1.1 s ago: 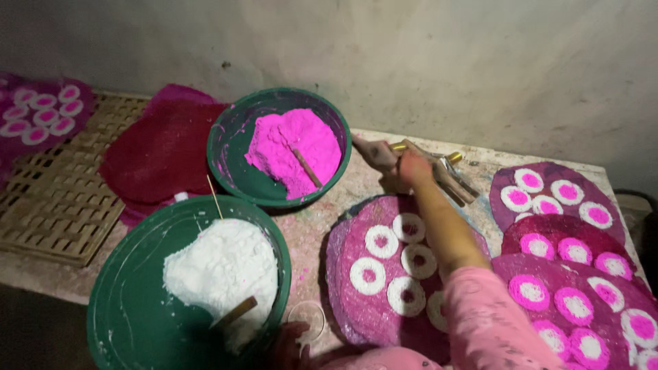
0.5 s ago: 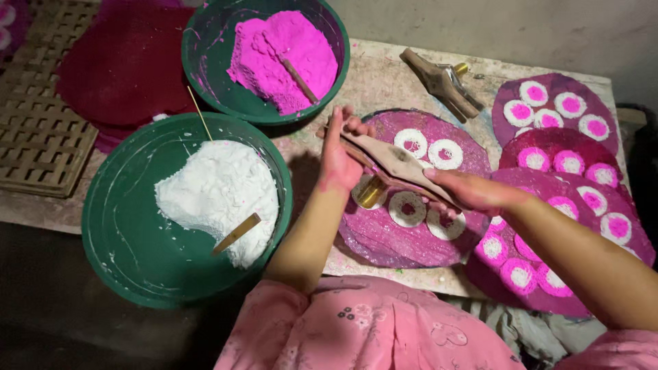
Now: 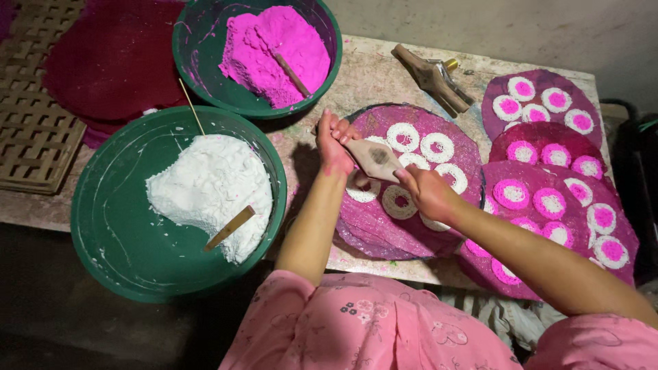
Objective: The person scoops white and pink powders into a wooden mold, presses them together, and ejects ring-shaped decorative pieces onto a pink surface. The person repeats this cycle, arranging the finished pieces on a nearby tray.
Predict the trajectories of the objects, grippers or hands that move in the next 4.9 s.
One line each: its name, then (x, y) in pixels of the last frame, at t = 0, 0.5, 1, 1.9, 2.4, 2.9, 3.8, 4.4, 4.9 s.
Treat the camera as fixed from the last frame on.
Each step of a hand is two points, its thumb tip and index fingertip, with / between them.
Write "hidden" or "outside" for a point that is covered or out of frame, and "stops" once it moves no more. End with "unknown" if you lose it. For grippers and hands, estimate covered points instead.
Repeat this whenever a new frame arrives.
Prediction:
wooden press mold with brass nozzle and white plunger: (374, 160) (384, 154) (402, 138) (294, 276) (170, 127) outside (143, 4) (212, 42) (226, 87)
pink-stained wooden spatula: (292, 75) (292, 75) (292, 75) (292, 75) (292, 75) (283, 56) (296, 126) (318, 75) (280, 107)
left hand: (325, 101)/(332, 122) (343, 113)/(362, 127) (362, 172)/(343, 140) (269, 272)/(259, 281) (166, 143)/(194, 144) (192, 7)/(192, 1) (165, 2)/(168, 12) (229, 37)/outside (245, 96)/(242, 80)
right hand: (399, 170)/(406, 183) (409, 163)/(415, 184) (426, 152)/(422, 172) (322, 289)/(345, 263) (307, 87)/(295, 69) (252, 41)/(266, 28) (220, 61)/(224, 64) (316, 50)/(303, 70) (287, 94)/(264, 75)

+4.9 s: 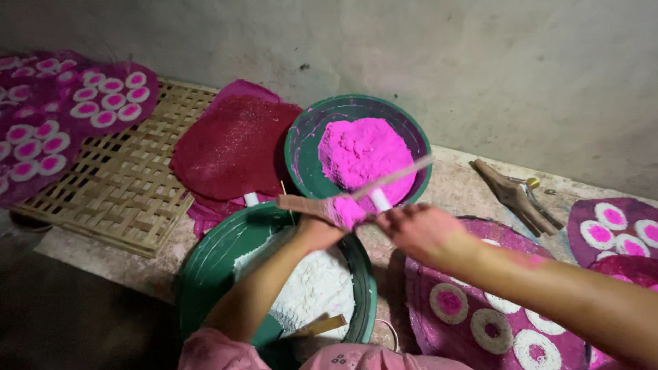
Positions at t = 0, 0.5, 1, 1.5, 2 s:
wooden press mold with brass nozzle and white plunger: (339, 208) (324, 177) (330, 166) (316, 181) (327, 153)
pink-stained wooden spatula: (372, 219) (360, 224) (368, 205) (418, 148) (386, 174)
left hand: (356, 218)/(354, 202) (344, 175)/(326, 142) (345, 167)/(331, 129) (322, 200)/(336, 192) (335, 176)/(340, 167)
right hand: (406, 231)/(385, 210) (378, 243)/(368, 221) (376, 222)/(370, 199) (447, 165)/(435, 145) (401, 187)/(393, 171)

